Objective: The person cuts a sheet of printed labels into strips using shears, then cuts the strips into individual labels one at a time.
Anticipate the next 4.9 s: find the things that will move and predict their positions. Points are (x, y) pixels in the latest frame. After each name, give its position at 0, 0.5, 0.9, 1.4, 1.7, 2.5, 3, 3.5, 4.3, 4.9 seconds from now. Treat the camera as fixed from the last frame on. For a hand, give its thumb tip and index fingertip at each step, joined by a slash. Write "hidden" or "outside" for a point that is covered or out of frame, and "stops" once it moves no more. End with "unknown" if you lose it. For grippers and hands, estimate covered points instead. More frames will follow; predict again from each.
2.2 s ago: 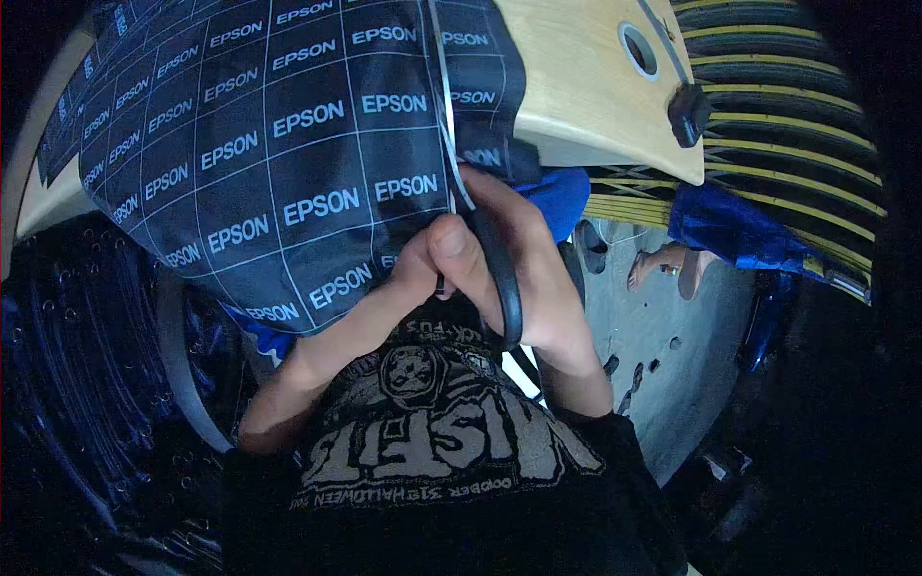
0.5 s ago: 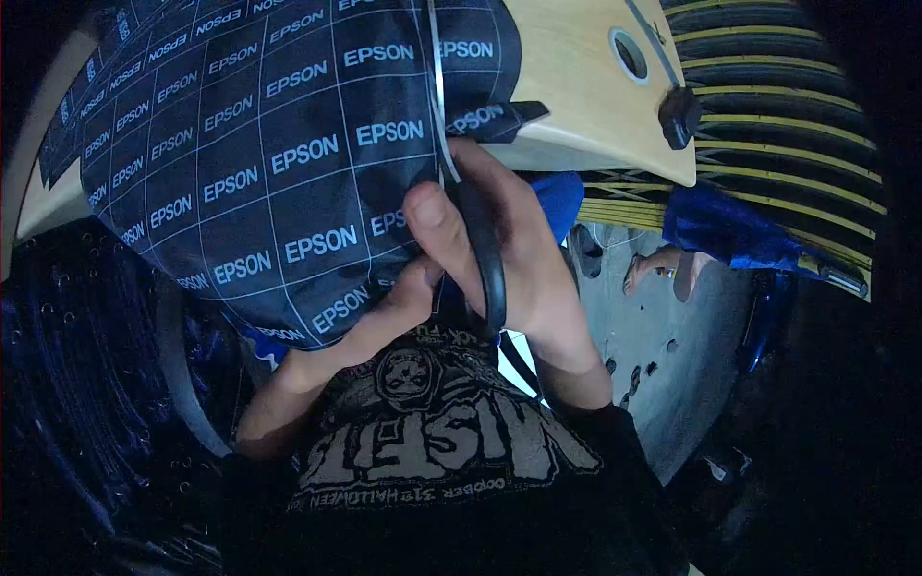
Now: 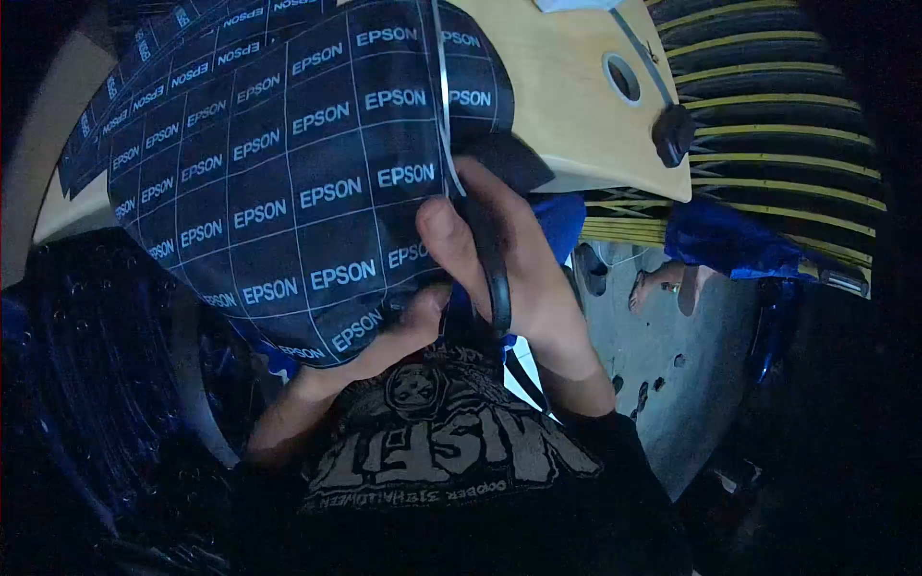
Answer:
black-handled shears: (451, 166) (447, 149) (464, 108) (482, 93) (477, 83) (464, 85) (467, 69) (463, 41) (450, 28) (440, 18)
black EPSON label sheet: (303, 173) (304, 167) (330, 126) (316, 126) (314, 122) (318, 124) (322, 124) (314, 115) (323, 132) (313, 138)
left hand: (446, 304)/(445, 240) (433, 307)/(425, 254) (450, 265)/(441, 220) (450, 257)/(440, 205) (445, 263)/(452, 213) (428, 248)/(422, 223) (444, 248)/(437, 246) (435, 216)/(428, 208) (445, 225)/(438, 226) (438, 225)/(437, 217)
right hand: (421, 222)/(414, 185) (417, 190)/(398, 175) (434, 136)/(417, 129) (453, 139)/(448, 141) (474, 119)/(445, 137) (432, 124)/(425, 117) (435, 99)/(426, 106) (437, 56)/(413, 78) (421, 46)/(406, 67) (409, 29)/(392, 64)

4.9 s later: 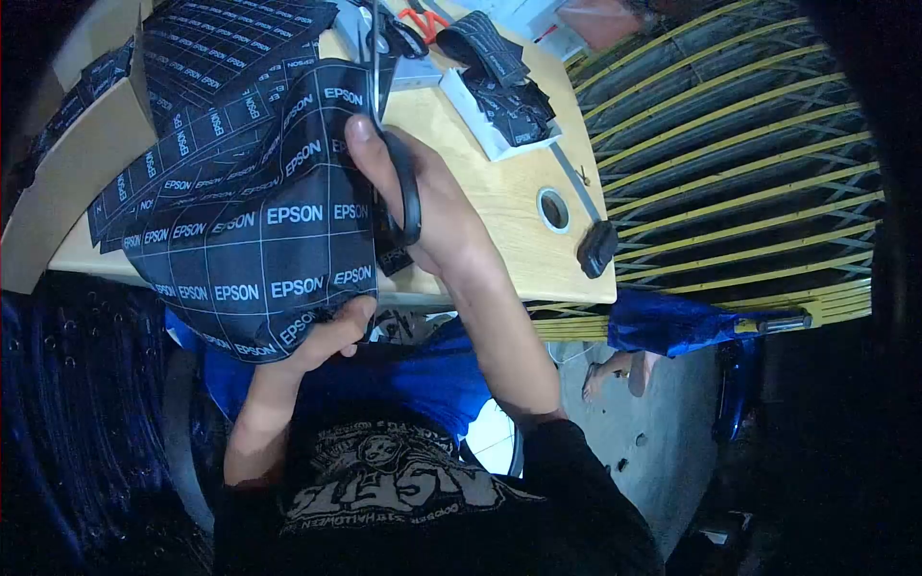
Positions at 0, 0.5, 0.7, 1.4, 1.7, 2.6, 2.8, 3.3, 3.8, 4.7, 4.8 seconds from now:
black-handled shears: (379, 118) (389, 117) (387, 115) (396, 100) (406, 148) (500, 403) (451, 415) (430, 384) (440, 381) (430, 381) (428, 380)
black EPSON label sheet: (267, 213) (269, 217) (267, 216) (271, 225) (272, 258) (316, 267) (315, 266) (334, 266) (345, 264) (333, 268) (333, 269)
left hand: (365, 304)/(364, 297) (367, 305)/(360, 291) (366, 307)/(355, 289) (367, 302)/(355, 281) (387, 305)/(393, 302) (385, 341)/(387, 347) (386, 339)/(389, 344) (405, 337)/(405, 344) (413, 337)/(412, 345) (409, 348)/(406, 348) (407, 349)/(406, 348)
right hand: (351, 125)/(339, 156) (369, 123)/(350, 147) (373, 115)/(350, 150) (380, 106)/(360, 135) (371, 198)/(379, 175) (496, 460)/(482, 426) (457, 476)/(441, 437) (433, 444)/(418, 407) (449, 443)/(425, 405) (424, 445)/(417, 400) (421, 444)/(416, 400)

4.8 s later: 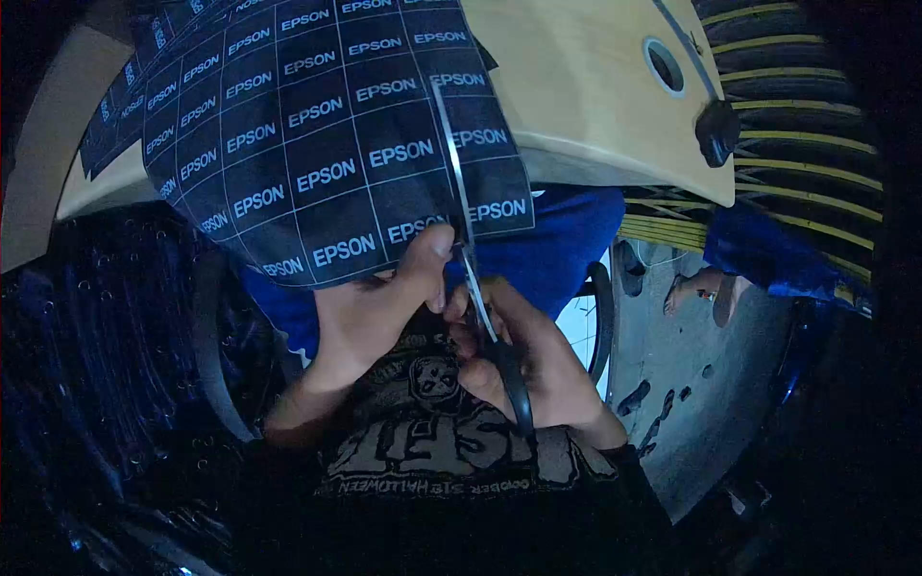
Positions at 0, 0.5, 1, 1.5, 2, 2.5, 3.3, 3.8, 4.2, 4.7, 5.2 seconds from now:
black-handled shears: (474, 285) (476, 261) (462, 266) (467, 260) (482, 257) (468, 255) (464, 246) (454, 239) (449, 232) (440, 227) (433, 224)
black EPSON label sheet: (323, 130) (328, 118) (313, 129) (317, 131) (327, 131) (314, 142) (311, 158) (307, 165) (308, 169) (302, 175) (308, 184)
left hand: (440, 241)/(439, 239) (447, 227)/(441, 223) (427, 244)/(418, 220) (431, 250)/(427, 224) (452, 253)/(447, 229) (443, 265)/(433, 223) (447, 284)/(434, 240) (440, 290)/(435, 247) (432, 306)/(429, 255) (429, 314)/(427, 269) (399, 272)/(404, 254)
right hand: (449, 381)/(456, 310) (453, 357)/(458, 287) (437, 359)/(445, 294) (443, 360)/(440, 291) (453, 359)/(452, 282) (436, 352)/(441, 278) (429, 339)/(432, 267) (421, 328)/(424, 263) (412, 326)/(423, 264) (409, 319)/(416, 241) (402, 313)/(410, 248)

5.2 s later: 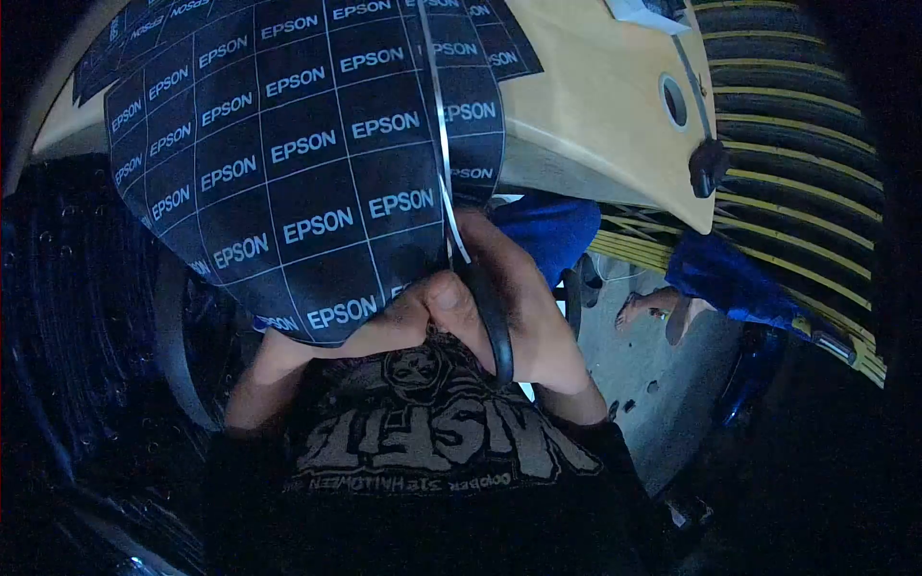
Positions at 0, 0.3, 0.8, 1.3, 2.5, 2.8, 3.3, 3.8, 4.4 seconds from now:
black-handled shears: (451, 213) (449, 208) (443, 200) (445, 198) (536, 143) (581, 101) (639, 155) (639, 212) (688, 257)
black EPSON label sheet: (305, 156) (303, 159) (304, 166) (303, 179) (397, 100) (436, 49) (528, 26) outside (567, 43)
left hand: (384, 259)/(394, 241) (364, 236)/(401, 243) (331, 236)/(396, 245) (352, 231)/(402, 229) (426, 298)/(437, 195) (382, 287)/(380, 219) outside unknown
right hand: (417, 296)/(416, 234) (418, 292)/(417, 225) (416, 288)/(412, 225) (418, 277)/(418, 230) (450, 229)/(463, 132) (489, 187)/(502, 110) (549, 256)/(560, 155) (582, 357)/(586, 199) (599, 476)/(621, 237)

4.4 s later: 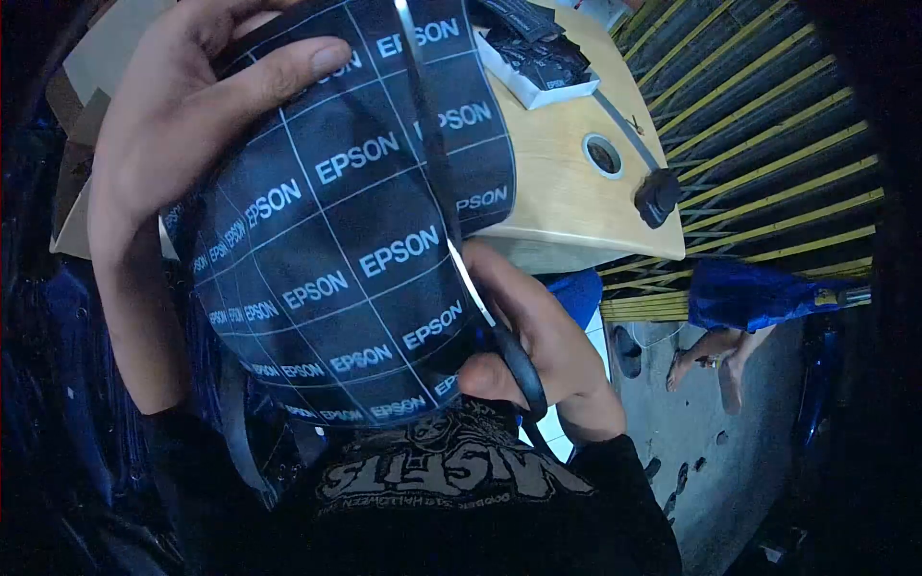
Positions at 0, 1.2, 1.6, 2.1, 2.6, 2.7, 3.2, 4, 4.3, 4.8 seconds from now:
black-handled shears: (460, 262) (444, 241) (434, 235) (431, 227) (417, 221) (413, 221) (415, 209) (413, 200) (409, 198) (408, 189)
black EPSON label sheet: (343, 223) (332, 217) (323, 217) (319, 215) (299, 215) (300, 218) (300, 205) (302, 219) stops
left hand: (332, 61)/(337, 34) (277, 33)/outside (262, 53)/(273, 9) (275, 84)/(285, 6) (245, 111)/(254, 8) (229, 106)/(243, 3) (235, 124)/outside (259, 131)/outside (261, 126)/outside (246, 130)/outside
right hand: (448, 389)/(432, 266) (437, 372)/(421, 264) (424, 366)/(404, 249) (417, 366)/(397, 238) (400, 356)/(383, 233) (398, 356)/(381, 232) (397, 342)/(386, 223) (400, 352)/(381, 206) (395, 342)/(377, 206) (386, 325)/(376, 199)

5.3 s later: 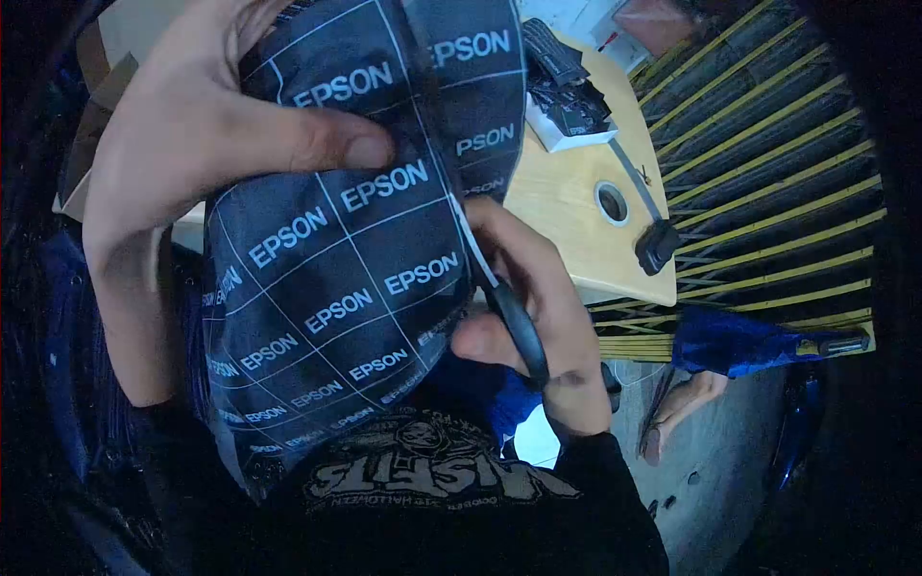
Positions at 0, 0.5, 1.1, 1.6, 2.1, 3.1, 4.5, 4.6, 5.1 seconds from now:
black-handled shears: (467, 230) (479, 224) (473, 218) (465, 206) (461, 207) (450, 211) (427, 203) (432, 201) (439, 197)
black EPSON label sheet: (354, 248) (365, 242) (359, 242) (345, 248) (333, 251) (315, 273) (296, 250) (298, 249) (314, 240)
left hand: (320, 154)/outside (314, 148)/outside (345, 159)/outside (373, 139)/outside (360, 129)/outside (451, 212)/outside (335, 120)/(331, 107) (344, 117)/(335, 106) (367, 120)/(361, 105)
right hand: (431, 360)/(426, 226) (438, 355)/(438, 225) (437, 341)/(439, 228) (424, 333)/(431, 223) (420, 328)/(426, 225) (411, 337)/(412, 223) (393, 342)/(399, 221) (394, 339)/(401, 219) (396, 312)/(406, 207)

